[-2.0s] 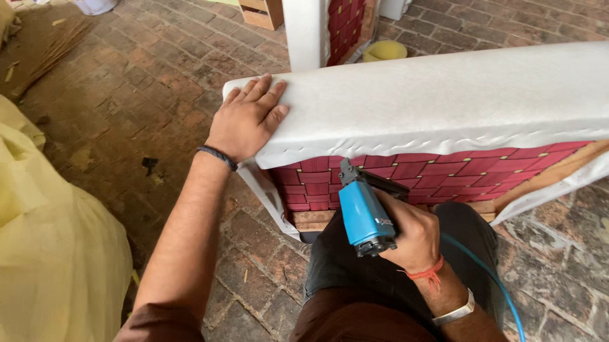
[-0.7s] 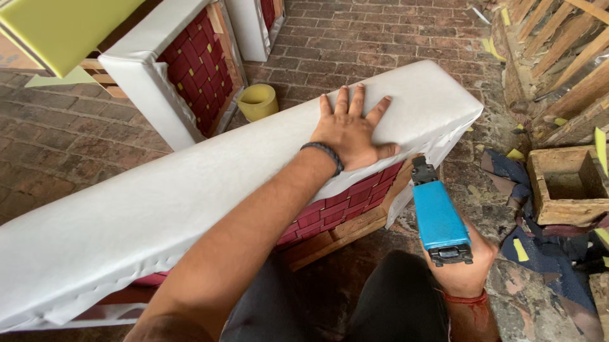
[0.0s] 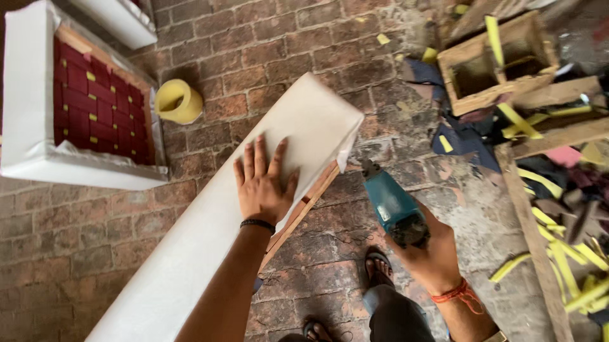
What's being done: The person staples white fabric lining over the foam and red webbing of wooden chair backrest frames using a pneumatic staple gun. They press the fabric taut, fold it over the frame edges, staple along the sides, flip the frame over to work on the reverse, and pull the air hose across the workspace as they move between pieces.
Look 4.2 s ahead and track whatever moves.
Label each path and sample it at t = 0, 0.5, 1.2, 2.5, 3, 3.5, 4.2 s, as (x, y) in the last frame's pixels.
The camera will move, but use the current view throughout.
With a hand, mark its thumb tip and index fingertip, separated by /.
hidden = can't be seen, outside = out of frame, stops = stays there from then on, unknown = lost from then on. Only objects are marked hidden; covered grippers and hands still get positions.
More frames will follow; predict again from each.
blue pneumatic staple gun: (393, 204) outside outside hidden hidden hidden hidden
white-covered wooden chair frame with pink foam: (233, 219) (222, 214) stops
left hand: (297, 169)/(281, 137) (345, 283)/(343, 271) (304, 302)/(298, 268) (181, 229)/(178, 221) (201, 320)/(198, 313) (148, 312)/(150, 293) (89, 293)/(105, 267)
right hand: (390, 234)/(403, 200) outside (511, 109)/(519, 85) (188, 125)/(175, 118) (146, 206)/(137, 205) (136, 195)/(130, 186) (121, 222)/(128, 197)

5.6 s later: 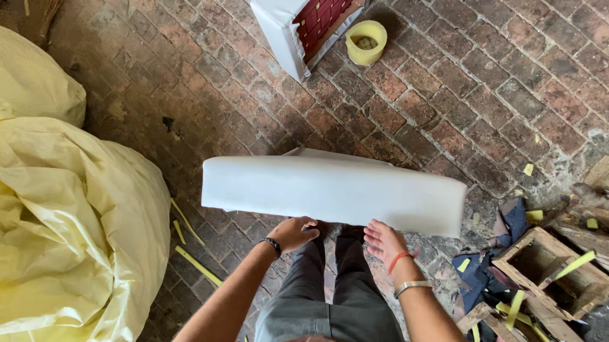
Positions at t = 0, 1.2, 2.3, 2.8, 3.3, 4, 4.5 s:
white-covered wooden chair frame with pink foam: (333, 195) (326, 182) (263, 165) (264, 142) (413, 121) (375, 140) (323, 151)
left hand: (317, 230)/(314, 221) (293, 205)/(284, 177) (201, 167)/(186, 114) (114, 141)/(116, 109) (272, 164)/(247, 143) (312, 141)/(302, 122) (189, 150)/(206, 150)
right hand: (371, 218)/(366, 223) (377, 201)/(378, 199) (340, 161)/(330, 158) (321, 129)/(322, 122) (416, 129)/(423, 121) (317, 191)/(322, 182) (410, 176)/(439, 166)

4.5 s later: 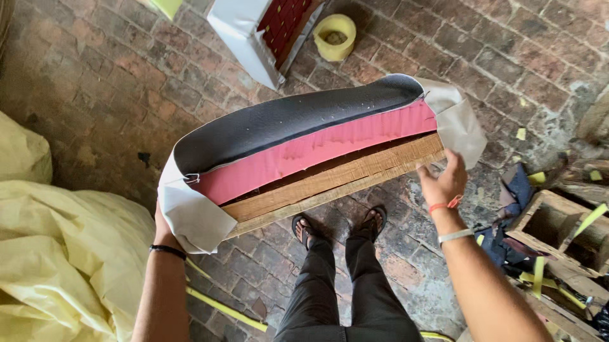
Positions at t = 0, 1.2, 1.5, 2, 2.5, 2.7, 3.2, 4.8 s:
white-covered wooden chair frame with pink foam: (319, 157) (292, 199) (275, 205) (280, 214) (289, 210) (296, 211) (324, 216) (320, 210)
left hand: (169, 184)/(189, 179) (336, 239)/(328, 204) (320, 235)/(321, 205) (333, 244)/(322, 207) (326, 245)/(326, 216) (330, 206)/(338, 183) (365, 159)/(364, 157) (371, 212)/(381, 217)
right hand: (413, 164)/(442, 147) (338, 204)/(361, 174) (459, 284)/(480, 282) outside (377, 241)/(409, 218) (357, 227)/(393, 195) (377, 209)/(395, 199) outside

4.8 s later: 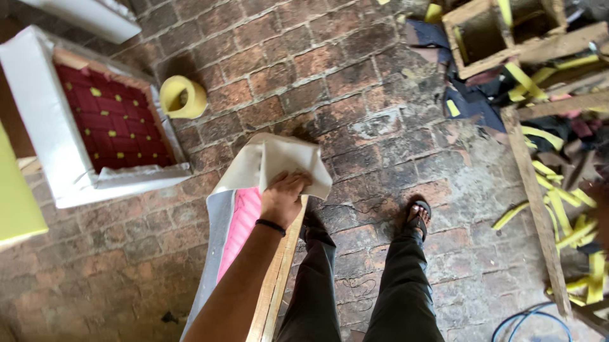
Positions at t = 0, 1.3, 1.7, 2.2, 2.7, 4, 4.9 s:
blue pneumatic staple gun: hidden (365, 180) (348, 176) (339, 179) (300, 194) (231, 329) (233, 336)
white-covered wooden chair frame with pink foam: (252, 237) (241, 247) (236, 250) (234, 249) (221, 256) (193, 319) (192, 326)
blue air hose: (528, 315) (415, 260) (410, 255) (388, 231) (407, 248) outside outside
left hand: (298, 190)/(308, 186) (314, 169)/(295, 146) (311, 167)/(291, 135) (299, 198)/(281, 162) (284, 255)/(260, 244) outside outside
right hand: (556, 196)/(569, 192) (360, 201)/(365, 186) (344, 195)/(344, 176) (340, 198)/(338, 182) (316, 209)/(328, 200) (249, 327)/(251, 313) (253, 336)/(255, 322)

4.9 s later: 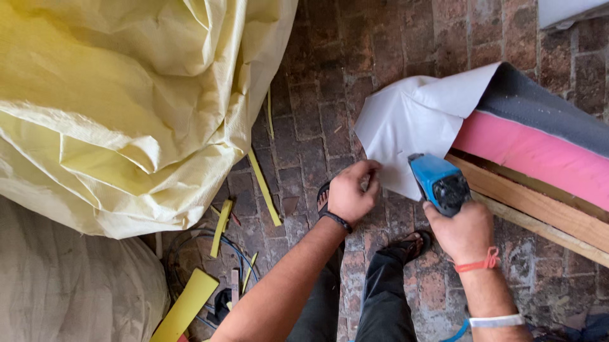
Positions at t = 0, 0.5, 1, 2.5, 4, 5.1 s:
blue pneumatic staple gun: (440, 182) (422, 193) (412, 185) (562, 282) outside outside
white-covered wooden chair frame with pink foam: (509, 152) (511, 144) (537, 126) (570, 185) outside outside
blue air hose: (459, 332) (436, 305) (434, 319) outside outside outside
left hand: (376, 177)/(376, 168) (373, 159)/(386, 123) (400, 126)/(429, 105) (365, 154)/(387, 144) outside outside
right hand: (428, 203)/(446, 210) (408, 211)/(426, 184) (402, 197)/(425, 168) (538, 294)/(579, 277) outside outside

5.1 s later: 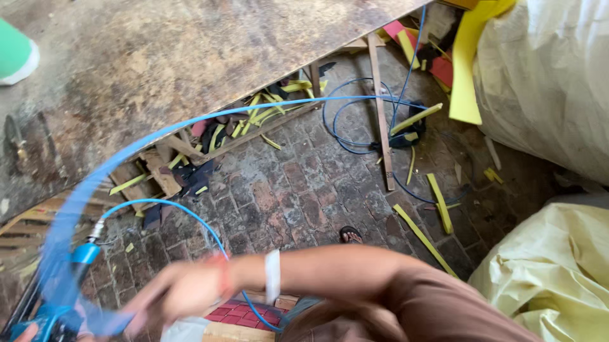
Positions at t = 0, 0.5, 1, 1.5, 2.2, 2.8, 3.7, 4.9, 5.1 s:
blue pneumatic staple gun: (52, 294) outside (149, 326) outside outside outside outside outside outside
white-covered wooden chair frame with pink foam: (228, 321) (228, 321) (228, 321) outside outside outside outside outside outside
blue air hose: (143, 143) (246, 154) (179, 244) (169, 273) (128, 312) outside outside outside outside
left hand: (3, 309)/(22, 291) outside (151, 335)/(160, 326) outside/(220, 323) outside outside outside outside outside
right hand: (170, 320)/(133, 313) (211, 208)/(230, 183) (175, 309)/(157, 312) (139, 331)/(131, 332) outside outside outside outside outside

